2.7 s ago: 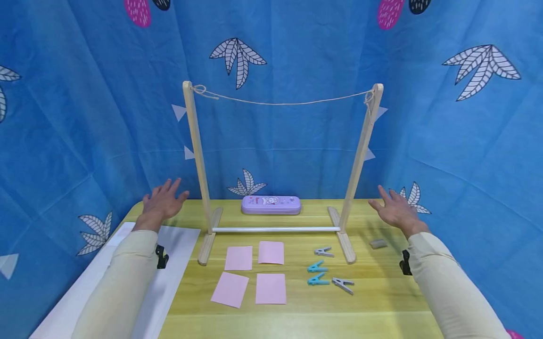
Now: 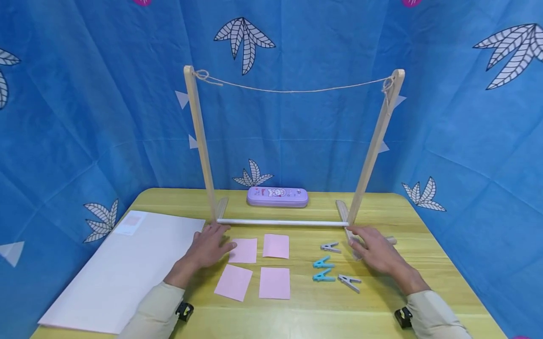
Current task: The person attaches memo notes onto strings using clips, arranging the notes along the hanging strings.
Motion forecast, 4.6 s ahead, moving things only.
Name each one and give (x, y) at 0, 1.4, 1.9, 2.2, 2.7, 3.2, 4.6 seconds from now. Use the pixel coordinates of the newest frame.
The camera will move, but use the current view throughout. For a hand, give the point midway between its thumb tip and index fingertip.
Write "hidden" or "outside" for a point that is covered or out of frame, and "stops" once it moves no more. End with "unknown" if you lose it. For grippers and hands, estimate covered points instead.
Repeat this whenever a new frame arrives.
pink memo note: (244, 250) (244, 250) (245, 244) (244, 237) (244, 218) (247, 206) (245, 154)
gray clothespin: (330, 248) (330, 247) (330, 247) (328, 241) (329, 219) (322, 197) (296, 110)
left hand: (235, 234) (242, 250) (242, 240) (238, 230) (237, 223) (242, 206) (238, 159)
right hand: (350, 233) (337, 244) (337, 245) (336, 240) (336, 218) (329, 192) (298, 103)

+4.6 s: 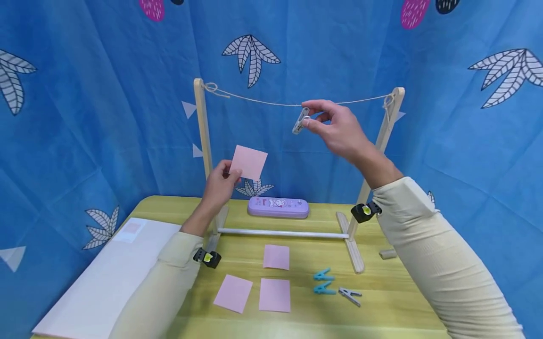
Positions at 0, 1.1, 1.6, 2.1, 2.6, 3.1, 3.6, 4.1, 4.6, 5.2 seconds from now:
pink memo note: (249, 163) (244, 133) (237, 121) stops
gray clothespin: (301, 121) (266, 94) (253, 87) (245, 90) (243, 94) (242, 97) stops
left hand: (242, 167) (238, 140) (233, 130) (233, 128) (234, 126) (235, 125) (236, 135) (234, 145) (245, 158) (251, 176)
right hand: (303, 114) (268, 85) (255, 79) (247, 81) (245, 84) (242, 86) (247, 89) (265, 103) (274, 129) (290, 168)

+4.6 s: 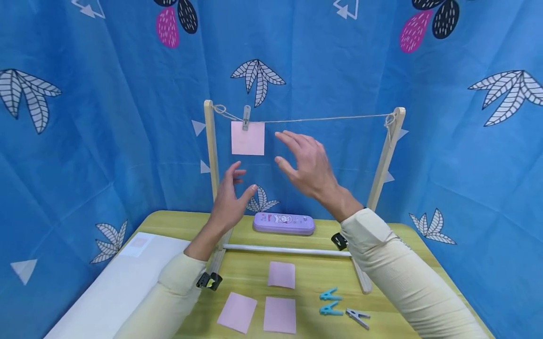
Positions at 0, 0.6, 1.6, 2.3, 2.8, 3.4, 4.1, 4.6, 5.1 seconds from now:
pink memo note: (282, 275) (282, 275) (282, 275) (282, 275) (282, 275) (282, 275) (283, 276) (282, 275) (279, 260)
turquoise clothespin: (329, 295) (329, 295) (329, 295) (329, 295) (329, 295) (329, 295) (330, 294) (330, 295) (330, 279)
left hand: (250, 172) (256, 190) (265, 224) (270, 245) (272, 259) (278, 265) (278, 272) (277, 273) (275, 251)
right hand: (278, 145) (294, 183) (316, 232) (325, 264) (331, 276) (336, 286) (336, 290) (337, 291) (338, 277)

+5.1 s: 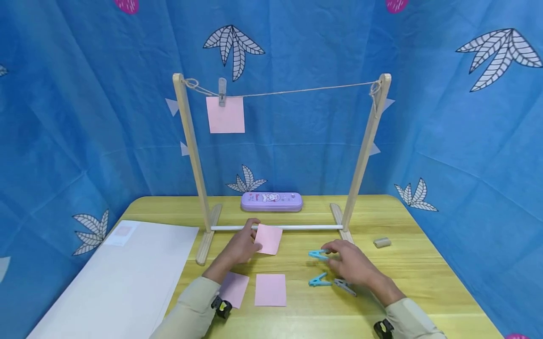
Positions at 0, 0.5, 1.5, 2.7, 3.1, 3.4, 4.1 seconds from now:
pink memo note: (268, 239) (269, 219) (272, 190) (271, 140) (271, 131) (271, 125) (268, 120)
turquoise clothespin: (318, 254) (321, 224) (299, 159) (283, 98) (276, 87) (276, 82) (267, 88)
left hand: (263, 232) (267, 223) (266, 193) (266, 147) (267, 139) (266, 135) (266, 128)
right hand: (325, 252) (328, 222) (301, 152) (283, 91) (277, 78) (276, 73) (268, 78)

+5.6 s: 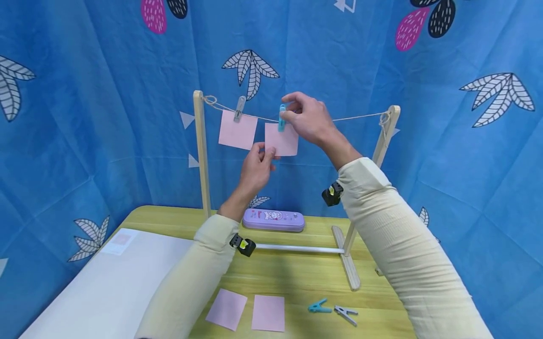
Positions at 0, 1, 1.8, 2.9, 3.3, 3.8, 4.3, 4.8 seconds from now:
left hand: (275, 147) (264, 179) (256, 204) (253, 237) (252, 249) (248, 267) (245, 286) (234, 296)
right hand: (285, 107) (301, 149) (309, 195) (316, 245) (315, 263) (317, 285) (321, 295) (325, 300)

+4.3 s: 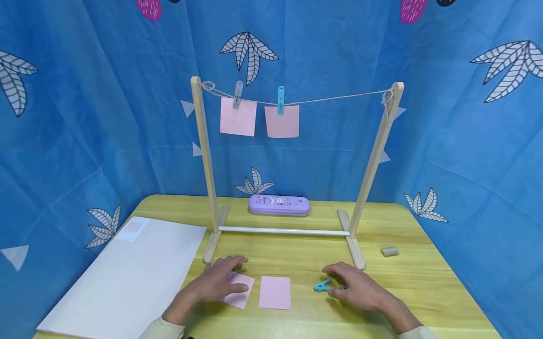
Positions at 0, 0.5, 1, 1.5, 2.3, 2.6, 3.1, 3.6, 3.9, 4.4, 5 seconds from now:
pink memo note: (237, 291) (237, 289) (236, 291) (238, 287) (256, 262) (263, 248) (268, 235) (273, 226) (277, 218) (294, 191) (306, 166)
turquoise clothespin: (323, 286) (324, 287) (323, 286) (323, 283) (332, 250) (334, 235) (333, 207) (339, 182) (343, 164) (344, 127) (336, 102)
left hand: (250, 271) (240, 280) (236, 286) (241, 278) (254, 250) (258, 241) (263, 226) (266, 219) (271, 210) (287, 187) (298, 161)
right hand: (325, 279) (329, 283) (330, 283) (330, 281) (339, 251) (343, 234) (343, 206) (344, 180) (346, 159) (344, 121) (339, 93)

